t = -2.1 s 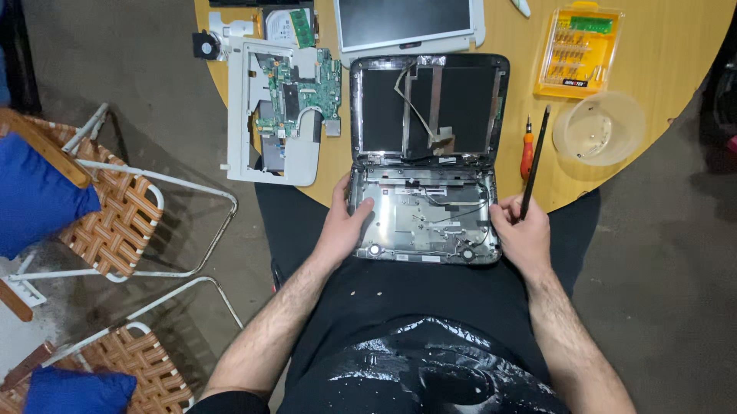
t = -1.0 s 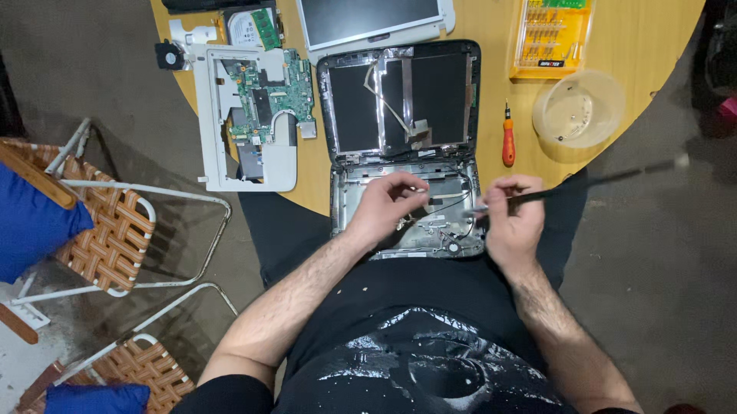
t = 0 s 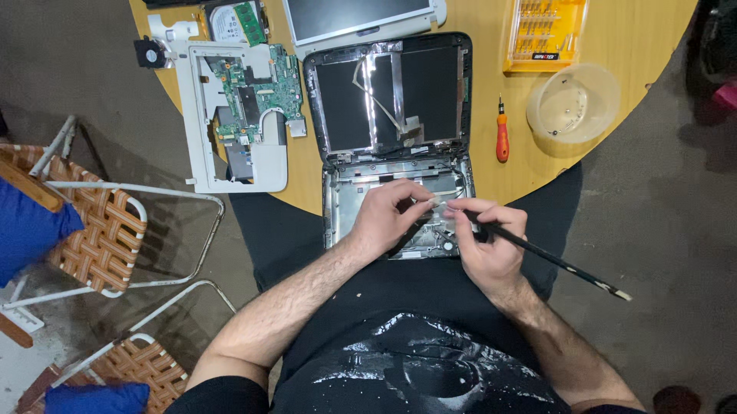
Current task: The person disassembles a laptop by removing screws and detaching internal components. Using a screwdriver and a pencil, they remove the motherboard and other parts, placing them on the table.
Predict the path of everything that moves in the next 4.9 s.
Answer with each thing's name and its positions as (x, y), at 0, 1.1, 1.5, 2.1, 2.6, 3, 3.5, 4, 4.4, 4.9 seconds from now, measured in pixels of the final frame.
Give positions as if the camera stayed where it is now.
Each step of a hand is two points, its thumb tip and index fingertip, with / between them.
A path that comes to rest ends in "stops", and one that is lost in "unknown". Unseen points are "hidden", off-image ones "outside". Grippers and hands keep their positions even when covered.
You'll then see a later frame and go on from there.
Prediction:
long thin black paintbrush: (532, 248) (513, 251) (513, 259) (527, 241) (527, 233) (531, 219) (523, 222) (535, 232) (535, 226) (527, 212)
left hand: (431, 205)/(434, 200) (426, 199)/(429, 195) (425, 201)/(426, 196) (423, 201)/(426, 197) (422, 201)/(425, 197) (419, 199)/(421, 193) (424, 200)/(427, 195) (420, 207)/(425, 192) (433, 226)/(431, 221) (436, 228)/(436, 225)
right hand: (455, 210)/(477, 216) (445, 208)/(469, 218) (444, 207)/(466, 220) (452, 200)/(470, 212) (449, 197)/(467, 206) (457, 200)/(480, 198) (451, 196)/(468, 204) (471, 208)/(485, 208) (463, 223)/(483, 215) (455, 222)/(469, 217)

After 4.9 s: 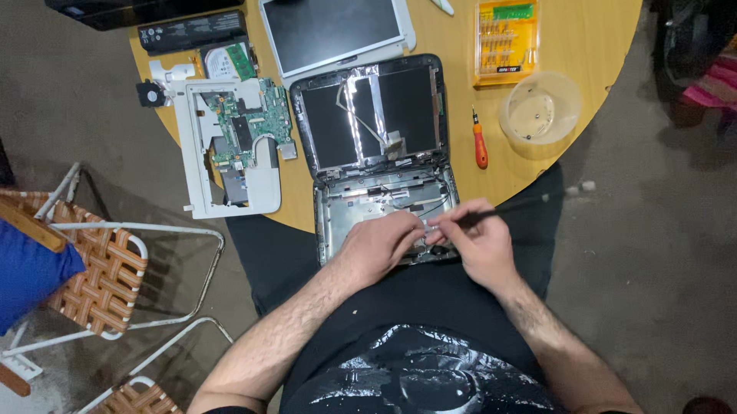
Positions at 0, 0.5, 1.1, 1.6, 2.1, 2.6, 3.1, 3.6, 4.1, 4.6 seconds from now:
long thin black paintbrush: (504, 208) (540, 194) (545, 210) (546, 239) (539, 251) (538, 260) (536, 246) (535, 259) (534, 263) (533, 266)
left hand: (422, 232)/(422, 230) (427, 222)/(429, 218) (441, 232)/(441, 228) stops
right hand: (439, 225)/(451, 218) (484, 202)/(500, 197) (487, 211)/(499, 206) (477, 228)/(497, 228) (471, 229)/(494, 235) (467, 235)/(490, 233) (463, 236)/(484, 236) (460, 237)/(481, 241) stops

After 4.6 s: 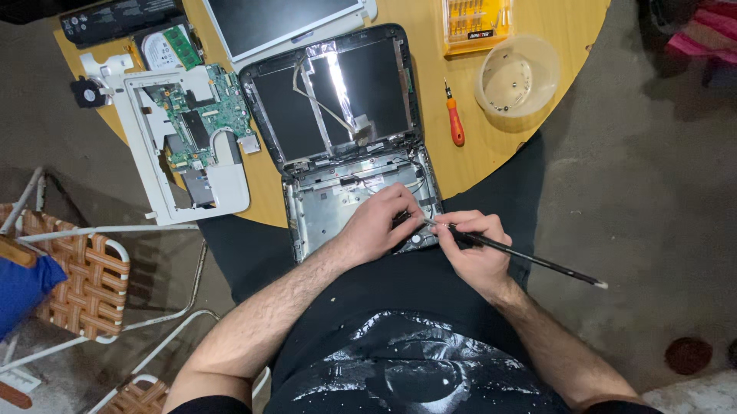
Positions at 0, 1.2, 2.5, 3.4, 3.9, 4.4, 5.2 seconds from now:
long thin black paintbrush: (514, 252) (503, 265) (487, 267) (482, 285) (476, 280) (476, 271) (481, 231)
left hand: (419, 221)/(416, 220) (407, 224)/(402, 221) (402, 222)/(406, 217) (407, 222)/(409, 218) (407, 219)/(409, 215) (403, 219)/(406, 214) (363, 255)/(359, 244)
right hand: (437, 224)/(457, 230) (426, 231)/(446, 239) (421, 229)/(436, 239) (419, 235)/(436, 251) (415, 235)/(430, 247) (423, 229)/(437, 240) (421, 233)/(433, 228)

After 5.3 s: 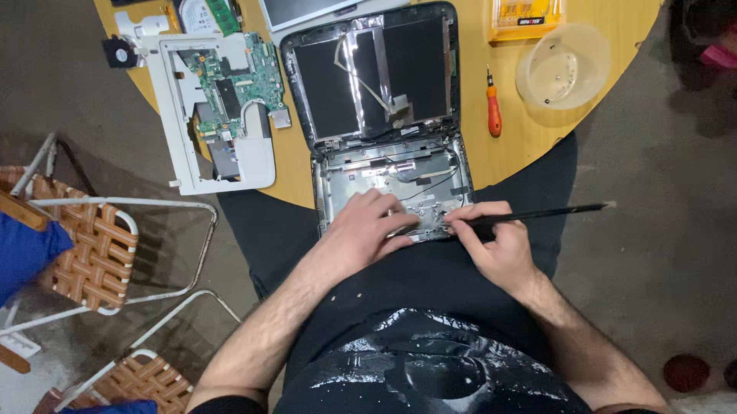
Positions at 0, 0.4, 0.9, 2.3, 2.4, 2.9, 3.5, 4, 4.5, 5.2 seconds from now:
open black laptop chassis: (385, 140) (385, 140) (385, 140) (393, 100) stops
long thin black paintbrush: (521, 215) (534, 211) (538, 206) (549, 155) (551, 157) (480, 194) (406, 207) (434, 178) (408, 207) (432, 183)
left hand: (414, 241)/(413, 224) (423, 244)/(422, 230) (419, 243)/(414, 227) (331, 164)/(323, 149) (332, 166)/(324, 151) (336, 179)/(320, 157) (351, 198)/(315, 159) (358, 207)/(357, 199) (359, 207)/(352, 197) (331, 134)/(323, 135)
right hand: (457, 219)/(470, 214) (464, 217)/(477, 216) (468, 215)/(481, 213) (489, 161)/(505, 147) (488, 163)/(505, 149) (418, 189)/(422, 188) (378, 206)/(381, 202) (393, 196)/(403, 188) (379, 205)/(380, 205) (383, 187)/(393, 184)

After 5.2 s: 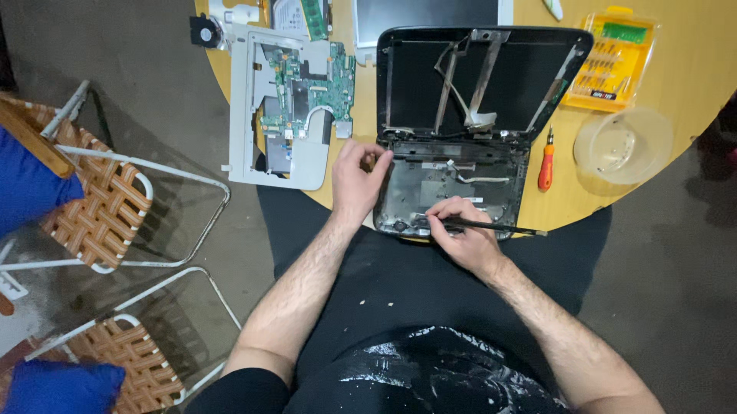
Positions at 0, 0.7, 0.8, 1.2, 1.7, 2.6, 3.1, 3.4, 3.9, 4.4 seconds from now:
long thin black paintbrush: (479, 224) (460, 196) (448, 198) (437, 189) (437, 192) (430, 200) stops
left hand: (391, 156)/(382, 155) (389, 147)/(386, 133) (385, 148)/(385, 132) (388, 150)/(388, 135) (387, 151)/(384, 131) (389, 156)/(386, 142) stops
right hand: (429, 216)/(441, 217) (417, 170)/(424, 174) (413, 169)/(419, 175) (406, 162)/(417, 171) (401, 165)/(410, 170) (398, 169)/(404, 175) (403, 169)/(408, 178) stops

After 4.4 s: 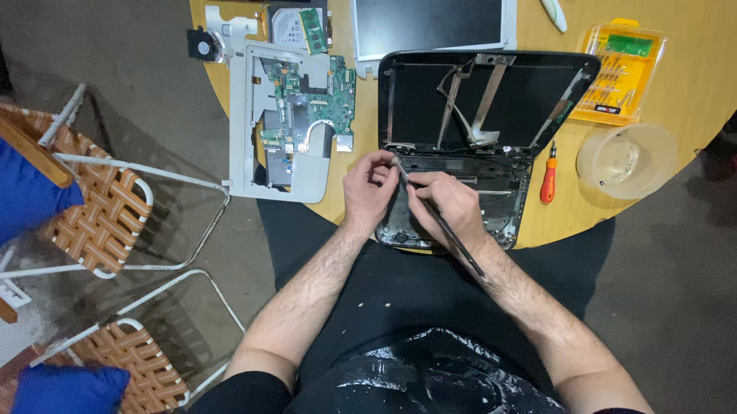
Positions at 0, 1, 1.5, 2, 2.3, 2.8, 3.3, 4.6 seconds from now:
open black laptop chassis: (456, 153) (457, 151) (457, 154) (459, 153) (460, 153) (459, 154) (457, 151) (452, 179)
long thin black paintbrush: (439, 219) (439, 223) (443, 219) (459, 233) (525, 209) (561, 203) (572, 186) hidden
left hand: (394, 167)/(390, 155) (395, 166)/(389, 156) (396, 166)/(390, 156) (395, 167)/(389, 154) (392, 168)/(387, 160) (389, 189)/(388, 186) (383, 203)/(374, 189) (366, 214)/(367, 194)
right hand: (409, 187)/(417, 197) (409, 190)/(416, 201) (415, 188)/(420, 198) (427, 204)/(430, 207) (503, 219)/(505, 211) (548, 223)/(561, 209) (564, 207)/(571, 200) (579, 122)/(568, 94)

